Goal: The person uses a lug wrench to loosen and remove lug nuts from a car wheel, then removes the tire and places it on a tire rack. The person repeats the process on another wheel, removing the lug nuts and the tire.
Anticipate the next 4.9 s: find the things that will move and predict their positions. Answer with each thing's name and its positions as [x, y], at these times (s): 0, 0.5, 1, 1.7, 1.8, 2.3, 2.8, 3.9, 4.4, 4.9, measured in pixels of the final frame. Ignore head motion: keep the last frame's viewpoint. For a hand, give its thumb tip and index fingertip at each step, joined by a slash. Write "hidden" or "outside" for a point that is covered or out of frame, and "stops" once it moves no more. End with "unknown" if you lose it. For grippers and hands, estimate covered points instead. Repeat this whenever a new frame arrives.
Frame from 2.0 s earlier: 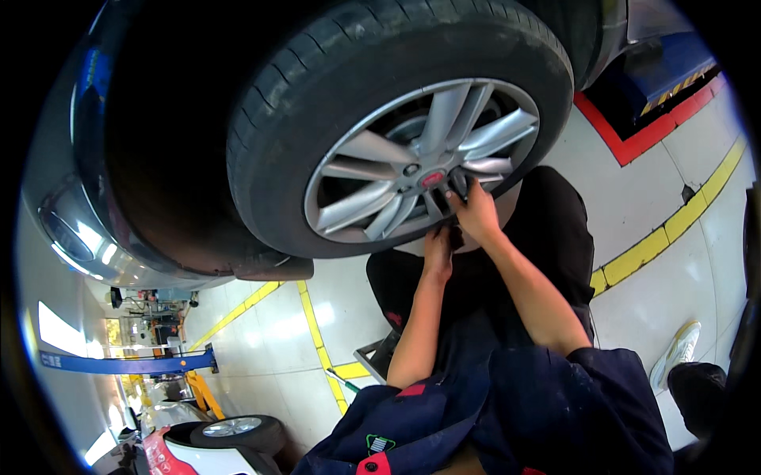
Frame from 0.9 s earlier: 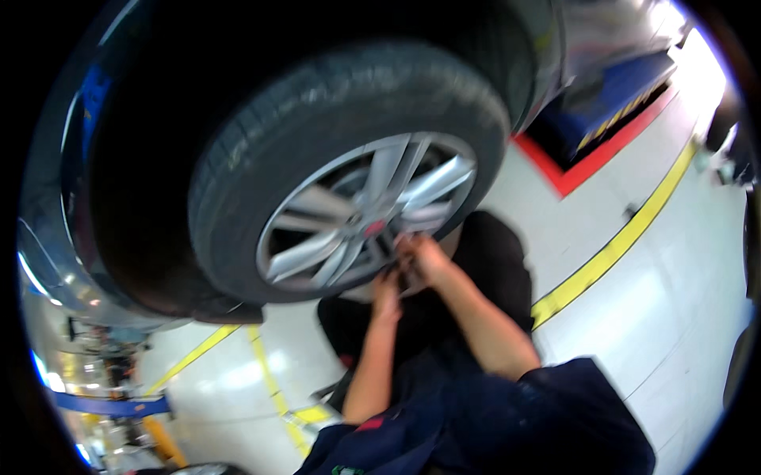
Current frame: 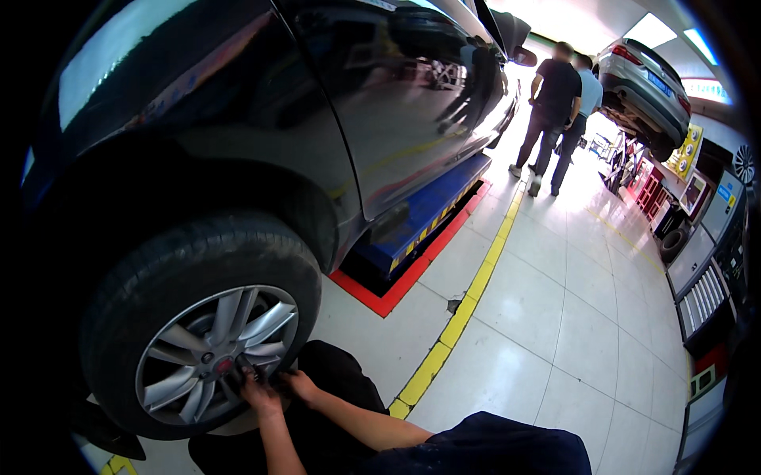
left hand: [240, 371]/[241, 360] [244, 376]/[260, 369] [236, 369]/[243, 371] [224, 380]/[226, 372] [227, 380]/[229, 371] [229, 380]/[233, 373] [227, 370]/[231, 369] [238, 361]/[239, 359] stops
right hand: [279, 376]/[275, 377] [259, 358]/[247, 368] [265, 370]/[252, 373] [251, 366]/[245, 366] [252, 364]/[244, 365] [247, 369]/[247, 363] [253, 366]/[239, 370] [254, 375]/[256, 370] [253, 377]/[252, 373] [257, 371]/[252, 373]

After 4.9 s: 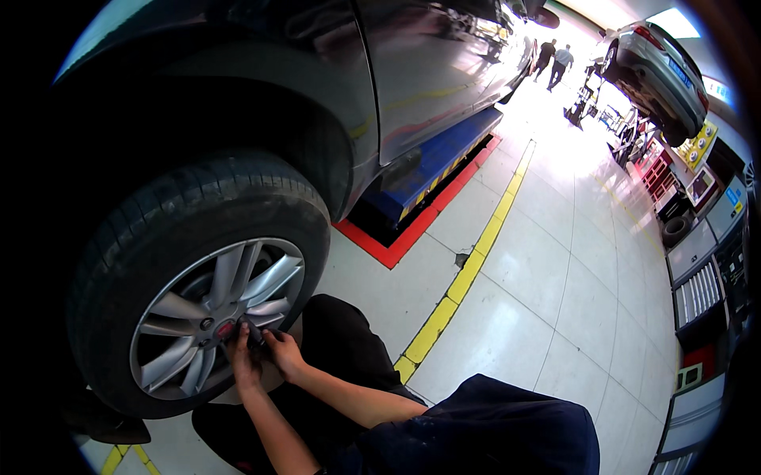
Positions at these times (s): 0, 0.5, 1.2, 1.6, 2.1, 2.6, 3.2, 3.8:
dark metal lug socket: [256, 334] [263, 333] [269, 341] [269, 360] [258, 352] [245, 348] stops
metal lug nut: hidden hidden hidden hidden hidden outside outside [219, 334]
left hand: [243, 327]/[241, 322] [239, 325]/[251, 320] [255, 335]/[260, 344] [249, 360]/[261, 366] outside outside outside [228, 334]/[232, 337]
right hand: [263, 330]/[257, 332] [259, 340]/[264, 341] [274, 331]/[279, 341] [263, 348]/[273, 353] [256, 342]/[263, 345] [243, 332]/[237, 337] [237, 329]/[233, 332] [242, 332]/[233, 337]

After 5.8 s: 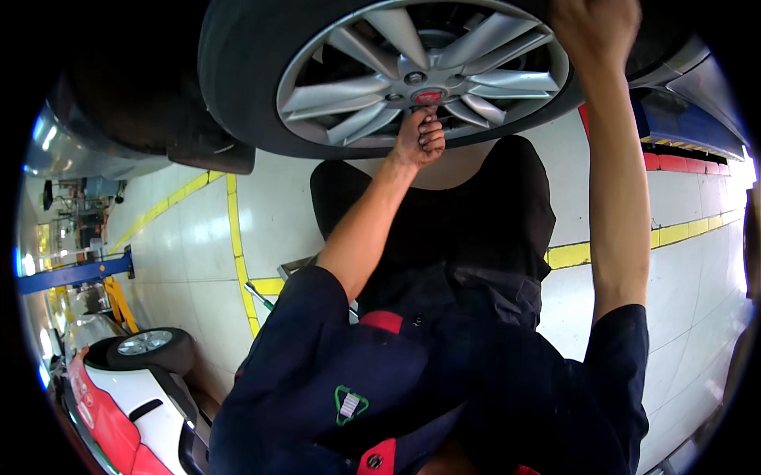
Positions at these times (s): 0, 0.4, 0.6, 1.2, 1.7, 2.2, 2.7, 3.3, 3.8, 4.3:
left hand: [429, 107]/[424, 120] [432, 122]/[432, 131] [415, 122]/[430, 130] [411, 126]/[421, 124] [372, 135]/[383, 136] [389, 157]/[399, 161] [388, 162]/[394, 165] [382, 165]/[386, 169] [386, 165]/[393, 167] [385, 162]/[393, 166]

